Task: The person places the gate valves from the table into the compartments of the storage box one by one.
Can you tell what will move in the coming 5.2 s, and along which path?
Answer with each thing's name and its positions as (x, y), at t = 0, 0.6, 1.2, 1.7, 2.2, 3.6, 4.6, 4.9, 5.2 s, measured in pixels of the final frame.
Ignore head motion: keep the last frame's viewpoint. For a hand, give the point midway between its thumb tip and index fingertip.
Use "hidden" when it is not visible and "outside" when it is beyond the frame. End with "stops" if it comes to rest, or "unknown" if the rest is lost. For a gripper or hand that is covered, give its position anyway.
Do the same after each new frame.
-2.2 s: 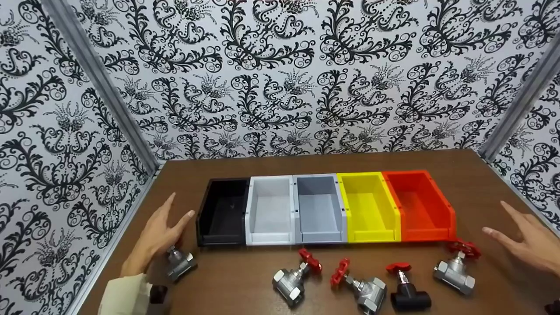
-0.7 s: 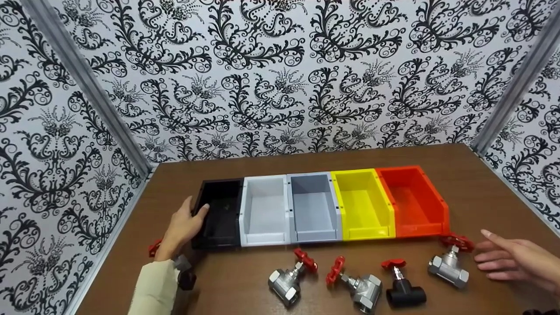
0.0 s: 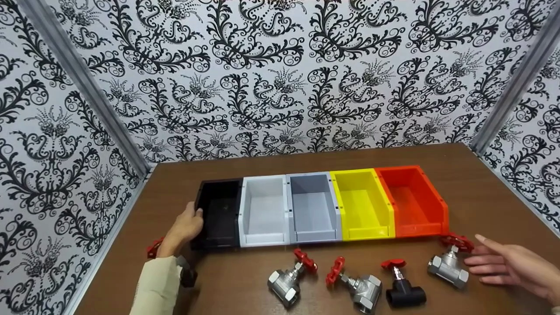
silver gate valve with red handwheel: (450, 263) (450, 263) (450, 263) (450, 263) (450, 264) (454, 266) (451, 254) (446, 248) (446, 237)
right hand: (474, 249) (467, 253) (468, 246) (459, 249) (452, 250) (443, 256) (444, 246) (439, 238) (436, 229)

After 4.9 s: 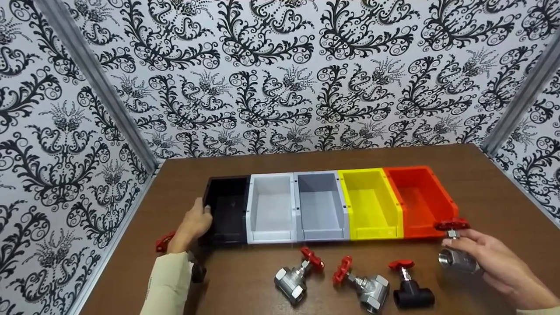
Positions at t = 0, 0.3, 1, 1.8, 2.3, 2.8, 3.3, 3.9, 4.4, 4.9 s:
silver gate valve with red handwheel: (456, 249) (455, 239) (446, 212) (433, 203) (424, 202) (419, 203) (418, 205) stops
right hand: (449, 240) (446, 230) (436, 204) (424, 196) (418, 193) (413, 194) (411, 197) stops

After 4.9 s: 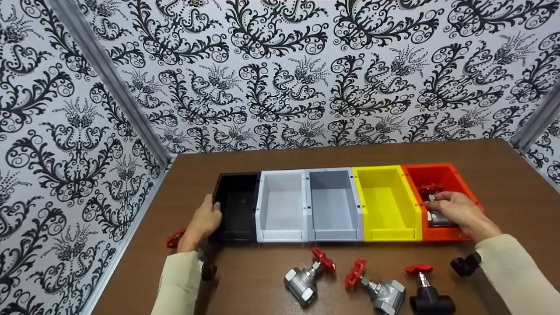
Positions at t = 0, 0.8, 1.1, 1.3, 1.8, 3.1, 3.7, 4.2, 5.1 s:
right hand: (429, 201) (432, 200) (432, 200) (434, 200) (440, 200) (443, 232) (438, 253) (439, 263) (435, 273)

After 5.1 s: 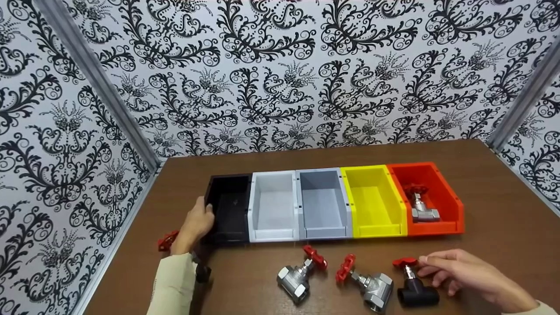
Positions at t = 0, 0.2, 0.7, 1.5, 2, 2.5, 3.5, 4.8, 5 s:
black gate valve with red handwheel: (413, 284) (413, 284) (412, 285) (413, 286) (415, 289) (416, 282) (418, 270) (412, 244) (409, 240)
right hand: (420, 265) (419, 266) (412, 267) (408, 271) (406, 274) (406, 267) (407, 257) (408, 231) (406, 227)

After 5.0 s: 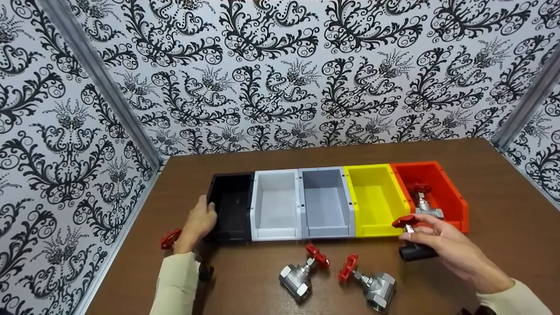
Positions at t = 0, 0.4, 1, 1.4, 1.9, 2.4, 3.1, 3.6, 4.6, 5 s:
black gate valve with red handwheel: (413, 240) (409, 231) (398, 220) (393, 215) (385, 210) (380, 205) (372, 200) (370, 202) stops
right hand: (409, 226) (403, 219) (393, 208) (388, 203) (382, 197) (379, 191) (370, 188) (369, 190) (366, 193) (367, 194)

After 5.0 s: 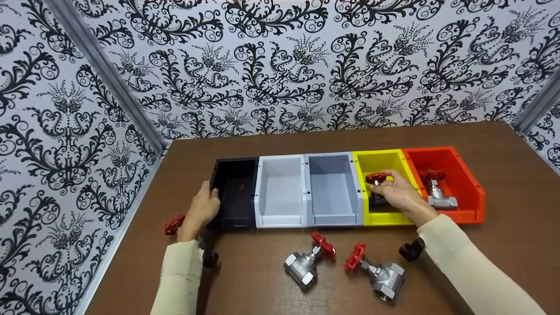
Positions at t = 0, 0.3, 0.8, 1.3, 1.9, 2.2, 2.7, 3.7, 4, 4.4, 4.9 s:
right hand: (376, 180) (376, 181) (377, 184) (378, 184) (381, 183) (382, 182) (387, 184) (392, 202) (388, 215) (382, 230) (379, 240)

